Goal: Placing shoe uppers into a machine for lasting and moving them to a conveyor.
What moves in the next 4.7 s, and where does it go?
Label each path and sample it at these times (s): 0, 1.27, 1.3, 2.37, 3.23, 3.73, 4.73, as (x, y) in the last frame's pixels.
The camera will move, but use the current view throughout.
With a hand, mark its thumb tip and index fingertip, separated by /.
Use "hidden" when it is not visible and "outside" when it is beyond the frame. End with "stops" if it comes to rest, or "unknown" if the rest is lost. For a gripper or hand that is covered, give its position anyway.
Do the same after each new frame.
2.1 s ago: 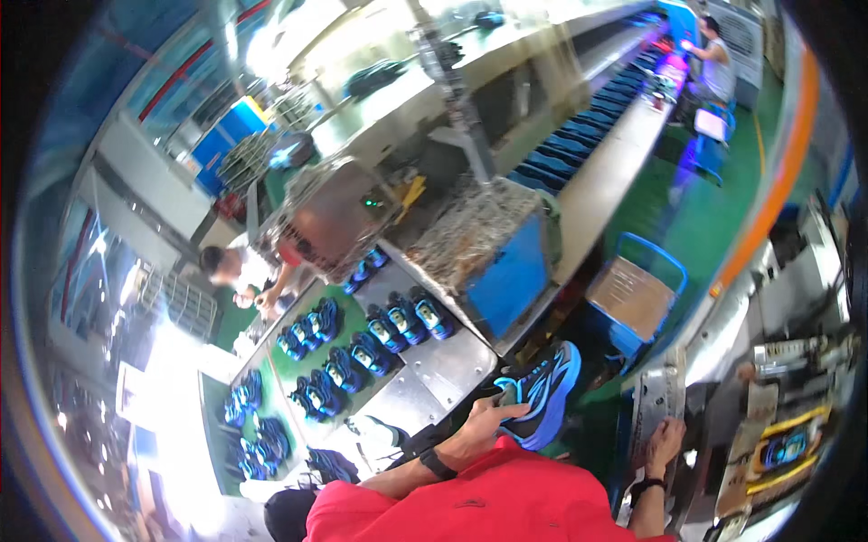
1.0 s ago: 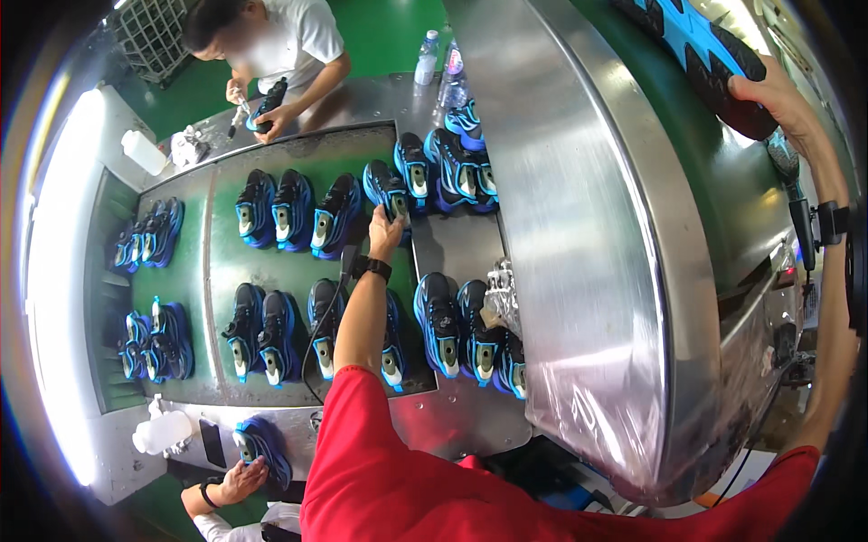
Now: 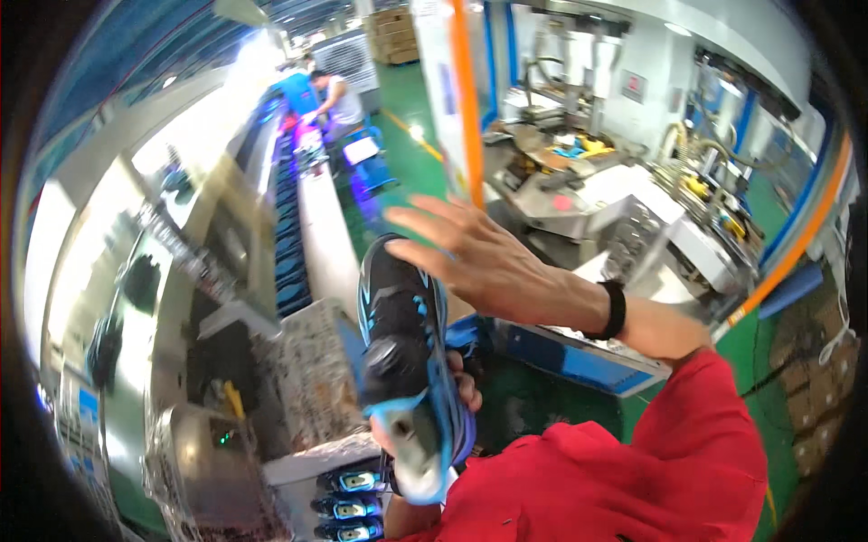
black and blue sneaker: (410, 363) (733, 252) (732, 244) (651, 213) (651, 213) hidden hidden
black and blue sneaker: hidden (648, 221) (655, 222) (563, 294) (562, 350) outside outside
left hand: (365, 400)/(433, 349) (645, 236)/(631, 228) (644, 235)/(633, 230) (541, 329)/(531, 328) (555, 402)/(546, 392) outside outside
right hand: (435, 288)/(396, 251) (743, 263)/(752, 253) (738, 250)/(745, 242) (570, 327)/(572, 321) (568, 337)/(566, 328) (536, 287)/(534, 283) (117, 372)/(103, 382)

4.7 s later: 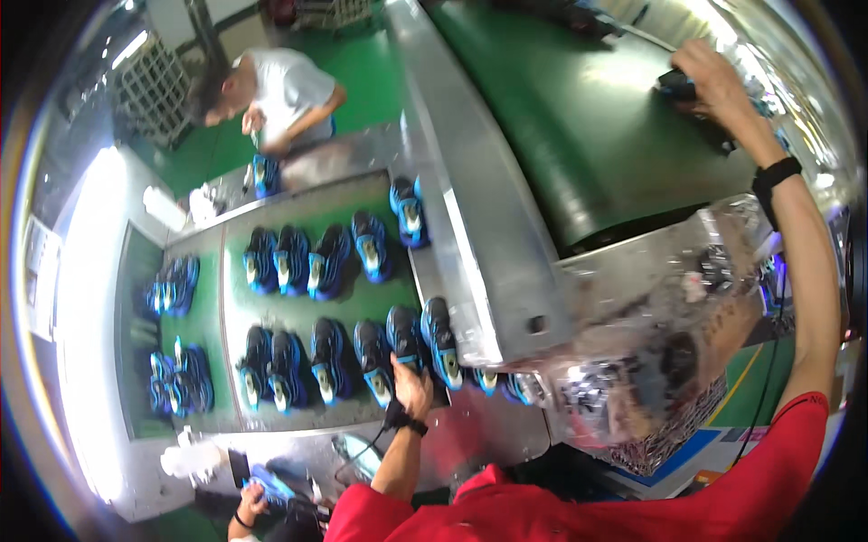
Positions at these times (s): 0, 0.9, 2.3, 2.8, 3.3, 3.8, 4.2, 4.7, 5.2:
black and blue sneaker: (682, 88) outside outside outside outside hidden hidden hidden hidden
black and blue sneaker: hidden hidden hidden (682, 540) outside (525, 479) (410, 266) (391, 224) (391, 224)
black and blue sneaker: hidden hidden hidden hidden hidden (580, 4) (580, 4) outside (592, 18)
left hand: (424, 370)/(391, 355) outside outside (643, 541)/(655, 518) outside/(596, 541) (486, 471)/(481, 463) (404, 274)/(396, 278) (422, 276)/(397, 262) (448, 350)/(438, 335)
right hand: (691, 90)/(683, 62) outside/(736, 534) outside outside (605, 538)/(606, 536) (781, 422)/(791, 412) (684, 63)/outside outside (584, 16)/outside

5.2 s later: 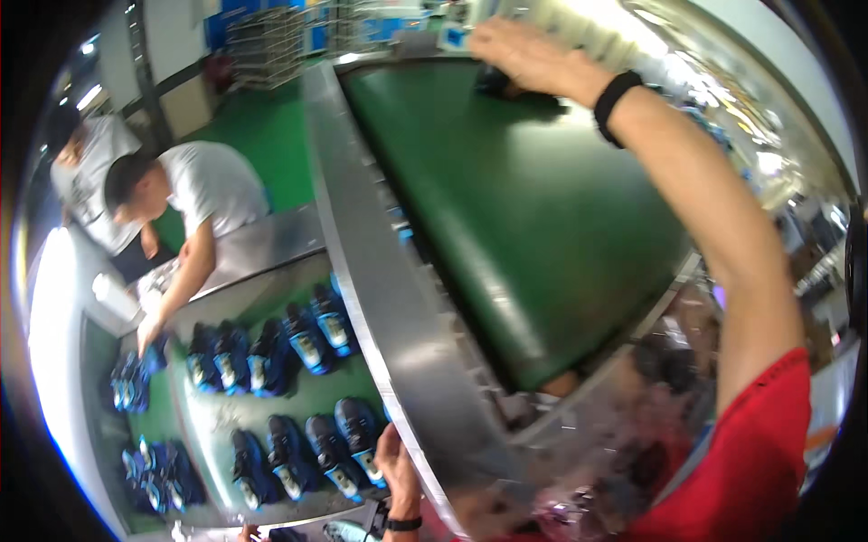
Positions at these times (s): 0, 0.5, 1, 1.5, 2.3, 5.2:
black and blue sneaker: (513, 76) (796, 195) (726, 530) hidden hidden hidden
black and blue sneaker: hidden hidden hidden hidden outside (370, 440)
left hand: (413, 439)/(400, 424) (605, 486)/(622, 453) (724, 532)/(723, 529) unknown

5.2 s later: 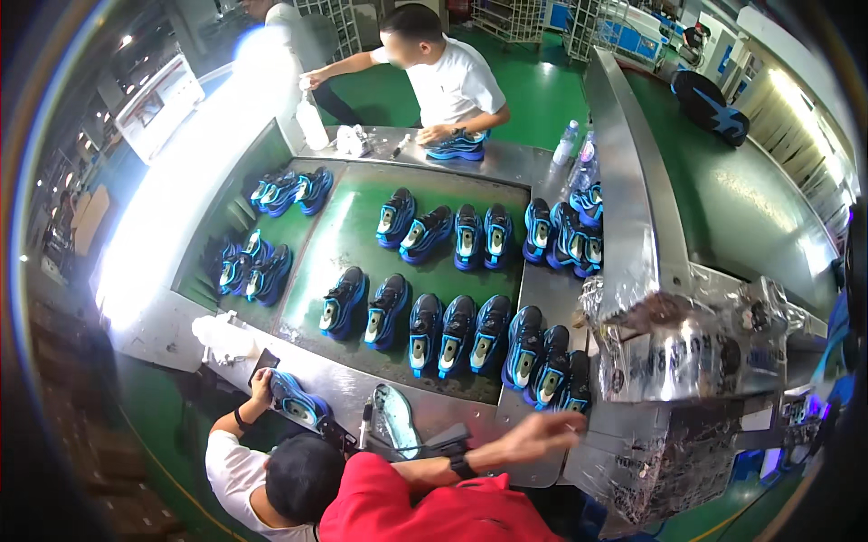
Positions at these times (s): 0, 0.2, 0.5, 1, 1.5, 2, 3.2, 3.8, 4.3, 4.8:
black and blue sneaker: hidden hidden hidden hidden hidden hidden outside (512, 278) (505, 223) (511, 228)
black and blue sneaker: (709, 107) (709, 107) (709, 107) (709, 107) (709, 107) (709, 107) (709, 107) (709, 107) (697, 96) (758, 144)
left hand: (571, 440)/(578, 419) (658, 525)/(687, 497) outside unknown

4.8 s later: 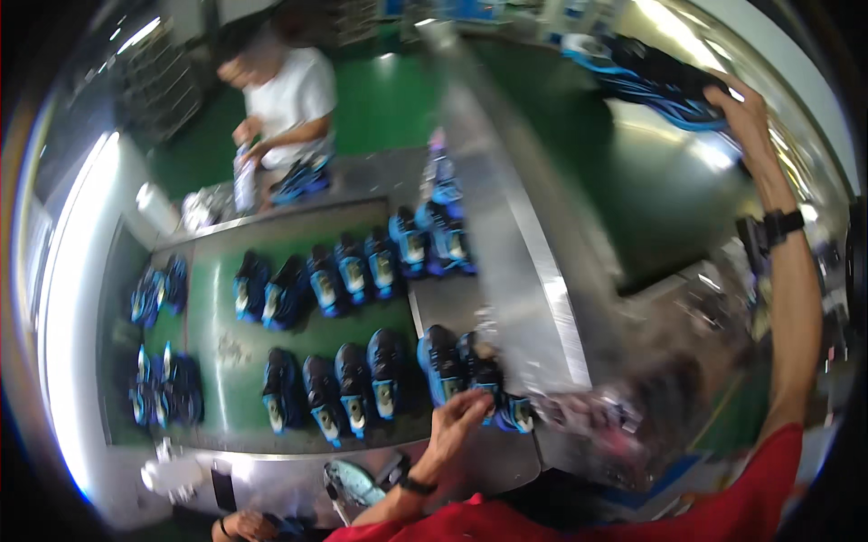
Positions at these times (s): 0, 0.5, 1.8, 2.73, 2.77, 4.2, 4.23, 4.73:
black and blue sneaker: (651, 81) (738, 514) hidden outside outside hidden hidden hidden
black and blue sneaker: hidden hidden outside outside outside (385, 358) (384, 356) hidden
left hand: (482, 401)/(484, 390) (722, 503)/(726, 520) outside outside outside (393, 370)/(378, 361) (392, 367)/(378, 359) (642, 9)/outside
right hand: (718, 90)/(714, 74) (802, 459)/(805, 440) unknown

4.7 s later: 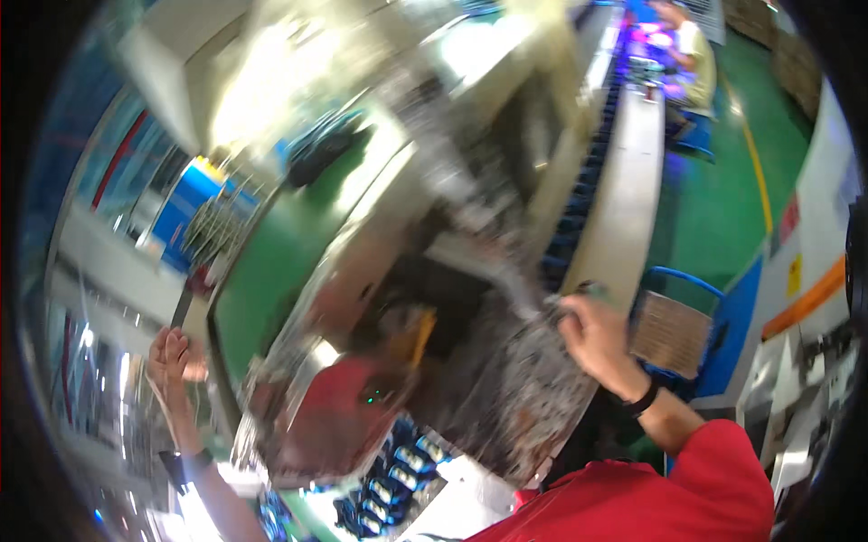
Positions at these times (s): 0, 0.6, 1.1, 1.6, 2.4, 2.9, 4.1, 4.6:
black and blue sneaker: (323, 149) (314, 159) (254, 213) (509, 380) (514, 375) (567, 424) hidden hidden
left hand: (167, 339)/(163, 328) (271, 213)/(257, 219) (221, 218)/(213, 232) (413, 357)/(395, 343) (487, 403)/(431, 374) (488, 428)/(493, 387) unknown
right hand: (569, 318)/(569, 304) (553, 343)/(556, 322) (560, 337)/(564, 317) (553, 416)/(547, 336) (528, 389)/(508, 345) (576, 437)/(618, 390) unknown

